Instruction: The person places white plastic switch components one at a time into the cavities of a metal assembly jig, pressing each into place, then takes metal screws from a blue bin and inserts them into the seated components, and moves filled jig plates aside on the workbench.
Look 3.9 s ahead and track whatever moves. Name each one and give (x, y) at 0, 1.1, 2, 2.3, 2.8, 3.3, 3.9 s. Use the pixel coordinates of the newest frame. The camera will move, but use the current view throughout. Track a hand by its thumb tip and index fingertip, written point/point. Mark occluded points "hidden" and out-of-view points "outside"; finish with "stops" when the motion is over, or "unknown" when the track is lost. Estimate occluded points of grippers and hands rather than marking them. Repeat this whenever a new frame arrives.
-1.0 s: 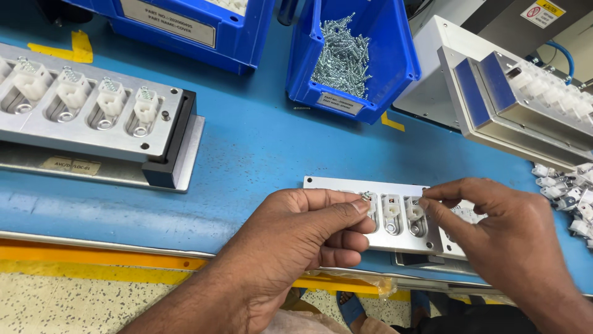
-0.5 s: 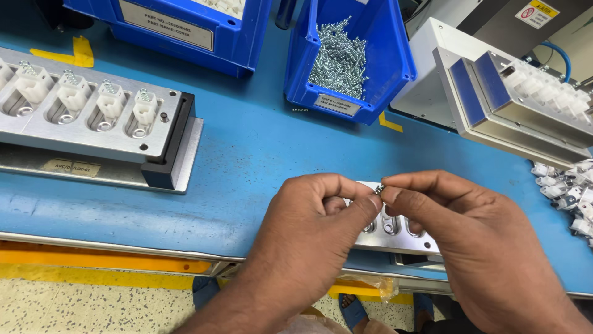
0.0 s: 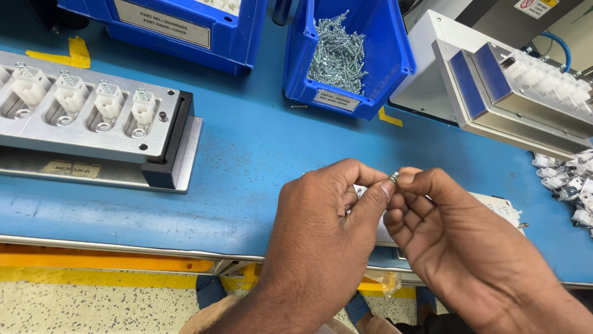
small silver screw: (395, 177) (393, 193) stops
small silver screw: hidden (344, 150) (377, 186) (370, 190) hidden hidden hidden
small silver screw: hidden hidden hidden (292, 189) (321, 186) (348, 183) (345, 186)
left hand: (384, 190)/(389, 199) (339, 160)/(349, 181) (319, 181)/(311, 169) (303, 194)/(303, 177) (357, 228)/(345, 178) (313, 204)/(282, 170) (340, 140)/(334, 123)
right hand: (411, 173)/(404, 179) (405, 198)/(407, 189) (395, 192)/(390, 179) (386, 197)/(386, 188) (362, 216)/(359, 208) (363, 185)/(358, 174) (370, 202)/(351, 180)

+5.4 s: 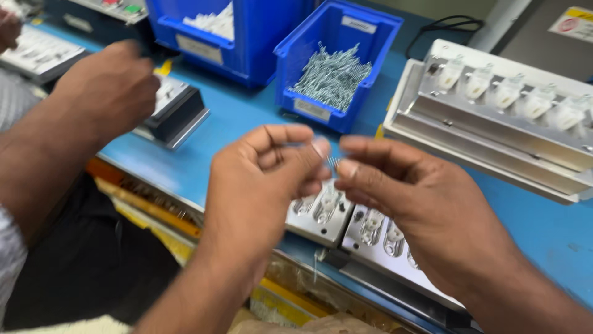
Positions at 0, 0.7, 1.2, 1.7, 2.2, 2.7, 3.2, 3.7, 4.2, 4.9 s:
metal jig plate with white switches: (310, 204) (310, 204) (310, 204) (310, 204) (310, 204) (310, 204) (310, 204) (310, 204) (310, 204) (344, 151)
metal jig plate with white switches: (508, 100) (508, 100) (508, 100) (508, 100) (508, 100) (513, 99) (527, 85) (349, 30) (336, 11) (336, 11)
small silver screw: (333, 163) (257, 165) (259, 170) (260, 170) (260, 169) (260, 169) (260, 169) (260, 169) (260, 169) hidden
left hand: (320, 147)/(313, 141) (254, 157)/(251, 149) (257, 167)/(253, 164) (257, 175)/(251, 158) (265, 178)/(239, 154) (277, 193)/(234, 157) (284, 201)/(239, 165) (292, 196)/(244, 162) (293, 197)/(246, 162) (244, 195)/(224, 161)
right hand: (351, 171)/(344, 156) (341, 273)/(334, 280) (345, 266)/(344, 272) (355, 270)/(348, 273) (503, 147)/(528, 67) (495, 143)/(519, 62) (503, 136)/(526, 46) (346, 59)/(369, 11) (325, 6)/outside (333, 179)/(359, 95)

